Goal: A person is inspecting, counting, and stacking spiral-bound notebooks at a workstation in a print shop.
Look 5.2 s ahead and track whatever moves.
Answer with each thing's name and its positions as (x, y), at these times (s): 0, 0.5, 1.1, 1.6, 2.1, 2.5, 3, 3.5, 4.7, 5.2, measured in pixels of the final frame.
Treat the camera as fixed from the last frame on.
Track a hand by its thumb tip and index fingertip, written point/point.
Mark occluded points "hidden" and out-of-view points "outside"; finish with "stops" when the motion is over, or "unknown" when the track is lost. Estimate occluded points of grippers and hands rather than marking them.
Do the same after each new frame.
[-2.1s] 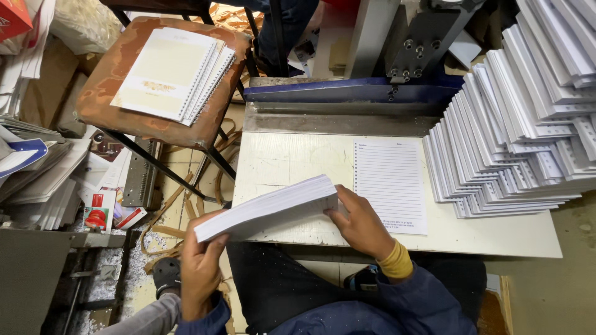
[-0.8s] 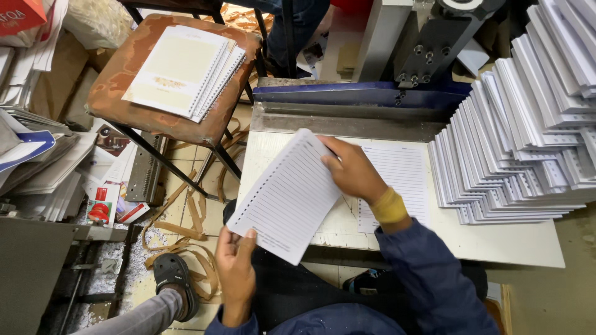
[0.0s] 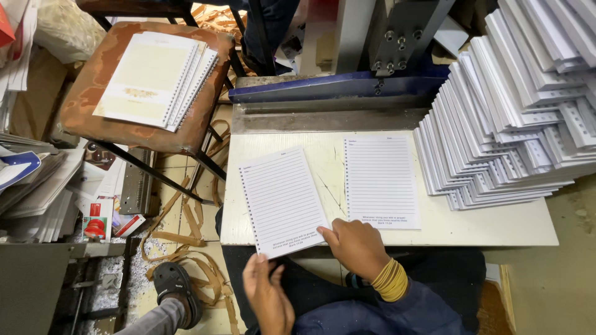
stack of lined punched pages: (283, 202) (281, 195) (285, 192) (286, 192) stops
left hand: (261, 264)/(258, 258) (294, 208)/(298, 205) (310, 212)/(289, 196) (312, 215)/(291, 197) (311, 214)/(282, 197) (299, 214)/(289, 203) (316, 215)/(289, 204) (315, 214)/(288, 200) (316, 217)/(289, 189) (301, 211)/(277, 176)
right hand: (321, 234)/(345, 249) (320, 240)/(337, 249) (326, 250)/(328, 256) (324, 249)/(328, 255) (314, 246)/(329, 255) stops

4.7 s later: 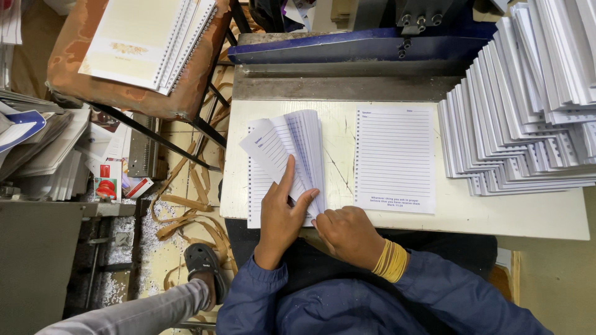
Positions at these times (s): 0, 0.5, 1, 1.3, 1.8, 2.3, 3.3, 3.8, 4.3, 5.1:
left hand: (317, 197)/(289, 165) (300, 190)/(276, 151) (323, 197)/(292, 165) (321, 195)/(291, 165) (316, 192)/(285, 160) (323, 197)/(292, 166) (308, 191)/(277, 152) (327, 198)/(291, 166) (324, 197)/(290, 165) (322, 196)/(291, 166)

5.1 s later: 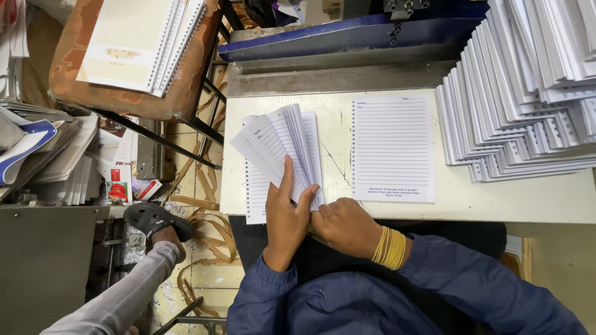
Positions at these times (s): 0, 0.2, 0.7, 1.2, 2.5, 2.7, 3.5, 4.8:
left hand: (317, 189)/(286, 161) (316, 189)/(285, 161) (306, 186)/(291, 158) (317, 189)/(284, 161) (316, 189)/(284, 162) (316, 188)/(284, 161) (295, 186)/(263, 152) (313, 186)/(279, 155)

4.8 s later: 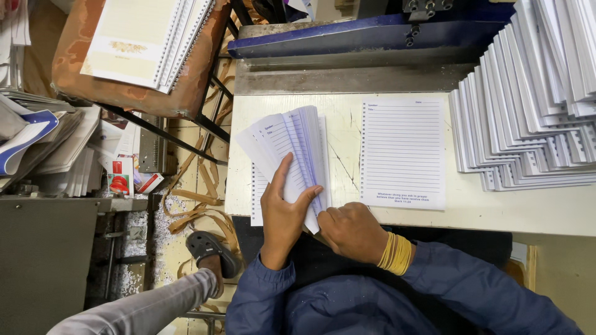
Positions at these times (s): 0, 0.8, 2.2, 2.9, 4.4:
stack of lined punched pages: (287, 160) (288, 161) (286, 165) (267, 189) (401, 157)
left hand: (323, 191)/(289, 157) (324, 189)/(291, 156) (282, 198)/(263, 163) (252, 209)/(245, 191) (357, 176)/(367, 173)
right hand: (320, 229)/(333, 232) (322, 228)/(334, 234) (322, 179)/(310, 171) (320, 196)/(315, 198) (446, 189)/(453, 164)

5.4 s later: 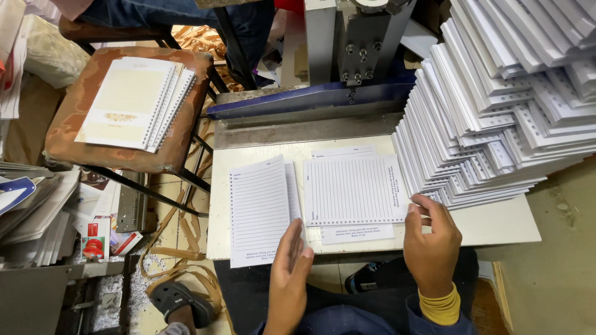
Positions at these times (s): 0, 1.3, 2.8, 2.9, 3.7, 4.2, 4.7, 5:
thick stack of lined pages: hidden outside outside outside (251, 214) stops
left hand: (310, 252)/(301, 226) (257, 260)/(265, 254) (206, 235)/(228, 217) (153, 224)/(196, 182) (224, 231)/(222, 215) (230, 235)/(226, 217) (230, 234)/(223, 217) (230, 232)/(221, 217)
right hand: (411, 211)/(411, 200) outside outside outside (295, 194)/(297, 188) outside outside outside

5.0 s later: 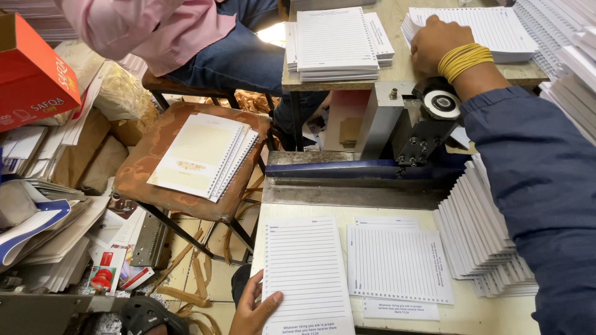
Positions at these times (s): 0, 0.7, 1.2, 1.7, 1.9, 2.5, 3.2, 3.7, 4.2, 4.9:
thin set of lined punched pages: (396, 272) (396, 272) (396, 272) (396, 272) (396, 272) (396, 272) (396, 272) (403, 301) (409, 321) (413, 324)
thick stack of lined pages: (305, 280) (307, 280) (307, 280) (334, 236) stops
uneven stack of lined pages: (472, 33) (472, 34) outside (349, 72) (306, 280) (310, 292) (293, 293) (287, 293) stops
left hand: (281, 296)/(266, 276) (282, 294)/(270, 275) (281, 293)/(268, 273) (207, 263)/(280, 231) (266, 279)/(297, 265) (284, 316)/(283, 280) (257, 319)/(226, 290) outside/(385, 312) outside outside
right hand: (412, 61)/(413, 59) (427, 69)/(406, 47) (441, 1)/outside (371, 225)/(372, 206) outside (367, 333)/(343, 307) (349, 332)/(353, 295) (459, 302)/(454, 296) (465, 323)/(463, 313) (450, 301)/(449, 302)

